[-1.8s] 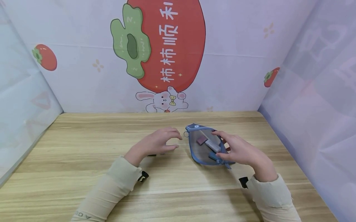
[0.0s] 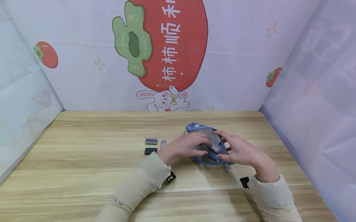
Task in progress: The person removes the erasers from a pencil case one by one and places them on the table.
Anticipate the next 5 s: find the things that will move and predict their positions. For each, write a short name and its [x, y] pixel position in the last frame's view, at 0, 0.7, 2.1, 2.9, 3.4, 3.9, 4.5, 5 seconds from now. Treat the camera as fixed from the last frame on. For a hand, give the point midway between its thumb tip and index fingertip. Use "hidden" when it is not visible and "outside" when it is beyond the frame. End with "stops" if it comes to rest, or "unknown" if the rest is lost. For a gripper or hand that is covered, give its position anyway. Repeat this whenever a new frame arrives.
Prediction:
left hand: [210, 151] [213, 154] [212, 158] stops

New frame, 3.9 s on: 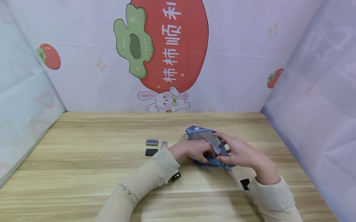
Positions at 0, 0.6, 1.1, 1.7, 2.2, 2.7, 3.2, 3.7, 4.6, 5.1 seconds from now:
blue eraser: [212, 162] [212, 162] [211, 160] [210, 160] [207, 158] [206, 156] [203, 153] [198, 147] [190, 138] [181, 138]
left hand: [212, 162] [211, 161] [211, 160] [210, 162] [209, 159] [207, 158] [205, 155] [200, 149] [191, 142] [182, 141]

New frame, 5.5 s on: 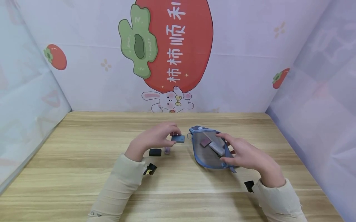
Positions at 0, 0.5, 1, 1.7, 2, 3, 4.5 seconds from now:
blue eraser: [178, 139] [169, 140] [164, 144] [162, 151] [162, 154] [166, 159] [166, 161]
left hand: [178, 141] [169, 143] [163, 147] [162, 153] [163, 157] [165, 162] [166, 164]

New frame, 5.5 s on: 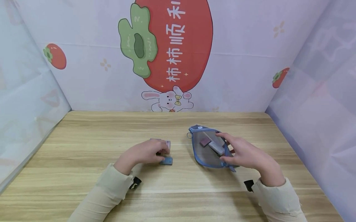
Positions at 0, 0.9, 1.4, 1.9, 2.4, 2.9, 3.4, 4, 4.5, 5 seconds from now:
left hand: [166, 159] [174, 152] [182, 149] [192, 148] [201, 151] [210, 150] [217, 151] stops

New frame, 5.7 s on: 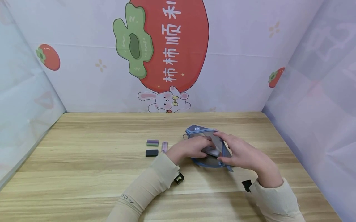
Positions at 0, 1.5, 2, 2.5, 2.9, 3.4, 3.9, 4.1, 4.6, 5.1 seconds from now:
white eraser: [212, 152] [211, 157] [210, 156] [210, 155] [209, 154] [208, 153] [206, 152] [206, 152] [205, 151] [202, 151]
left hand: [212, 152] [210, 156] [209, 155] [209, 156] [208, 155] [208, 154] [206, 153] [206, 153] [205, 153] [201, 153]

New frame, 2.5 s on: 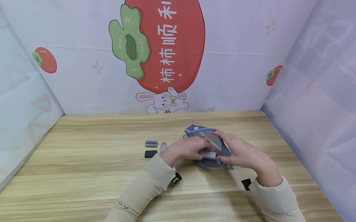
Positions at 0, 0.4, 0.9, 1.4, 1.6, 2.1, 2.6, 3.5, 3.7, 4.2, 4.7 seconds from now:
white eraser: [208, 155] [207, 154] [206, 152] [205, 151] [204, 151] [203, 150] [200, 151] [193, 152] [191, 152] [187, 153] [184, 152]
left hand: [207, 155] [207, 155] [206, 154] [205, 152] [204, 152] [204, 152] [200, 153] [193, 154] [191, 155] [187, 155] [184, 155]

